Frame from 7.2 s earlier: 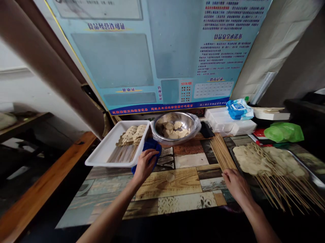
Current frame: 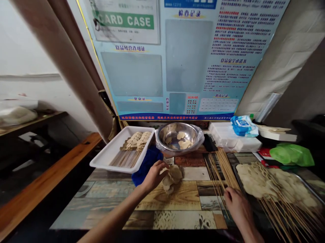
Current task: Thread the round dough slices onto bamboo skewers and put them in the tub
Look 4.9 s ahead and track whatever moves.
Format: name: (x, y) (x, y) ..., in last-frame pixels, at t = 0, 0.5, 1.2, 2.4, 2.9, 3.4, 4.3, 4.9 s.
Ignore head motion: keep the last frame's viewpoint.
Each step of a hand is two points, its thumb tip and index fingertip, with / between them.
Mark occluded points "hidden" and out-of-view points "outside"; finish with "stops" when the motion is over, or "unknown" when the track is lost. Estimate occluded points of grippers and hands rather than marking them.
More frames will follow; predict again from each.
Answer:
bamboo skewer: hidden (222, 183) (193, 194) (175, 206) (177, 203) (178, 205) (180, 200) (189, 203)
round dough slice: hidden hidden (168, 172) (163, 176) (166, 177) (166, 180) (181, 203) (190, 209)
left hand: (168, 170)/(170, 169) (170, 172)/(173, 171) (172, 173)/(171, 173) (160, 174)/(163, 173) (163, 178)/(166, 175) (163, 181)/(166, 177) (176, 201)/(177, 194) (167, 172)/(170, 172)
right hand: (227, 190)/(225, 194) (227, 197)/(225, 198) (201, 223)/(195, 214) (187, 239)/(180, 226) (188, 236)/(182, 222) (190, 238)/(181, 225) (188, 231)/(183, 221) (197, 238)/(192, 228)

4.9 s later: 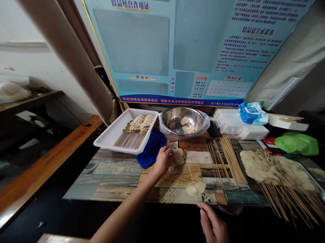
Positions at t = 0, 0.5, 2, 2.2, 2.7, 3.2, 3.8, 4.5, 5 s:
bamboo skewer: (194, 184) (193, 183) (181, 186) (181, 186) (190, 181) (191, 180) (182, 182) (184, 179) (182, 179)
round dough slice: (196, 188) (194, 188) (182, 188) (182, 186) (192, 185) (193, 184) (184, 185) (187, 184) (183, 181)
round dough slice: hidden (175, 152) (171, 165) (174, 168) (186, 175) (187, 175) (179, 175) (181, 174) (179, 171)
round dough slice: hidden hidden hidden hidden hidden (176, 153) (175, 159) (178, 162) (175, 160)
left hand: (172, 155)/(175, 155) (176, 151)/(178, 152) (172, 165)/(171, 163) (174, 169)/(175, 163) (176, 164)/(177, 159) (176, 150)/(175, 153) (174, 158)/(173, 158) (176, 161)/(174, 161) (176, 164)/(174, 160)
right hand: (202, 212)/(196, 204) (202, 213)/(196, 204) (190, 211)/(184, 203) (190, 209)/(184, 201) (199, 208)/(192, 200) (200, 208)/(194, 200) (191, 206)/(185, 200) (193, 206)/(187, 197) (190, 203)/(185, 195)

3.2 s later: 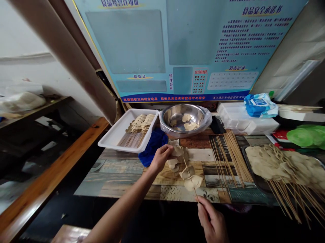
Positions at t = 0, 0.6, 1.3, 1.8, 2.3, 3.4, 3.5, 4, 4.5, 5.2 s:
bamboo skewer: (191, 178) (182, 180) (185, 177) (182, 177) (183, 180) (184, 181) (185, 181) (190, 181) (188, 180) (191, 180)
round dough slice: (193, 182) (184, 183) (187, 181) (183, 179) (184, 182) (185, 185) (186, 186) (191, 185) (189, 185) (193, 185)
round dough slice: (187, 173) (179, 173) (181, 172) (179, 169) (181, 171) (182, 176) (184, 176) (188, 176) (186, 176) (190, 176)
round dough slice: (176, 151) (174, 157) (177, 160) (174, 158) (174, 163) (178, 167) (179, 167) (185, 167) (182, 167) (186, 167)
left hand: (175, 147)/(175, 151) (172, 156)/(172, 156) (174, 160)/(173, 159) (174, 162)/(173, 158) (178, 174)/(178, 165) (181, 173)/(185, 175) (182, 172)/(185, 174) (169, 148)/(170, 150) (166, 147)/(166, 150) (168, 162)/(169, 158)
right hand: (200, 206)/(194, 198) (190, 205)/(186, 198) (193, 205)/(188, 195) (190, 201)/(185, 192) (190, 202)/(185, 199) (189, 200)/(184, 204) (191, 200)/(186, 203) (196, 203)/(191, 203) (194, 202)/(189, 204) (197, 204)/(193, 202)

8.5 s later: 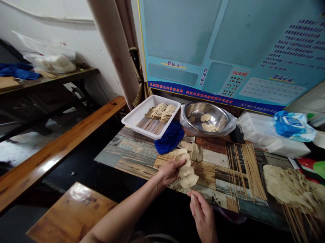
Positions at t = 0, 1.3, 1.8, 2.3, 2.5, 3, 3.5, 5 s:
bamboo skewer: (186, 175) (150, 113) (150, 115) (150, 116) hidden hidden hidden hidden
bamboo skewer: hidden hidden hidden hidden hidden (234, 165) (212, 190) (193, 175)
left hand: (186, 160)/(188, 160) (152, 123)/(153, 128) unknown

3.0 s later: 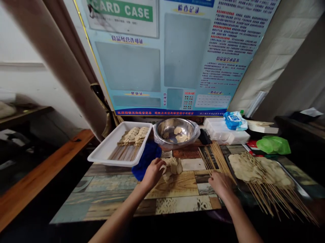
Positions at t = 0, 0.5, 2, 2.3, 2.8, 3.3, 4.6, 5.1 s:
bamboo skewer: (207, 164) (193, 195) (174, 188) (174, 191) (176, 190) (175, 185) (172, 193) (173, 193)
round dough slice: hidden (163, 167) (164, 167) (163, 168) (166, 169) (170, 174) (169, 188) (170, 187)
left hand: (164, 168)/(167, 167) (160, 167)/(160, 168) (165, 166)/(166, 164) (162, 167)/(163, 164) (165, 169)/(166, 168) (169, 175)/(170, 174) (159, 166)/(160, 165) (162, 169)/(162, 167)
right hand: (212, 178)/(213, 181) (201, 209)/(194, 207) (184, 209)/(179, 207) (184, 215)/(179, 210) (185, 213)/(180, 207) (182, 204)/(178, 202) (179, 210)/(175, 210) (180, 210)/(176, 208)

